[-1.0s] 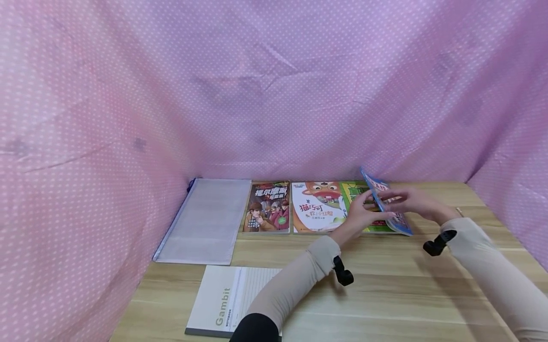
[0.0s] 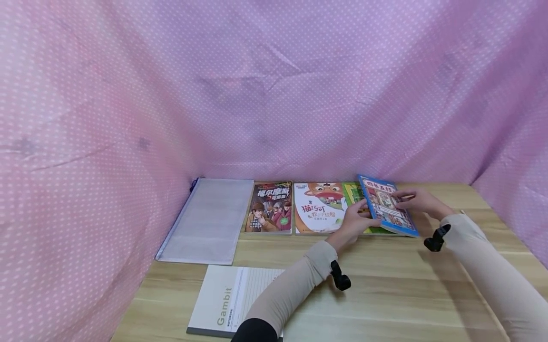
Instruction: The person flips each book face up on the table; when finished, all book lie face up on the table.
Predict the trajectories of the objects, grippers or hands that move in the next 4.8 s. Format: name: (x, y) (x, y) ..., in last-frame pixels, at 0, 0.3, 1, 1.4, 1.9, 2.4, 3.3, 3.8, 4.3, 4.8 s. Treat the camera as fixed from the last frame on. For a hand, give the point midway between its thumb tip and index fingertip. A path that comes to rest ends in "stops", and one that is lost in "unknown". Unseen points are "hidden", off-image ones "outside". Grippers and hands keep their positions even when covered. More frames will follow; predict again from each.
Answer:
blue illustrated book: (388, 205) (390, 205) (401, 207) (407, 208) (413, 207) (416, 207) stops
left hand: (376, 211) (378, 214) (389, 219) (396, 219) (401, 219) (405, 218) stops
right hand: (395, 200) (396, 198) (409, 199) (416, 199) (423, 199) (427, 199) stops

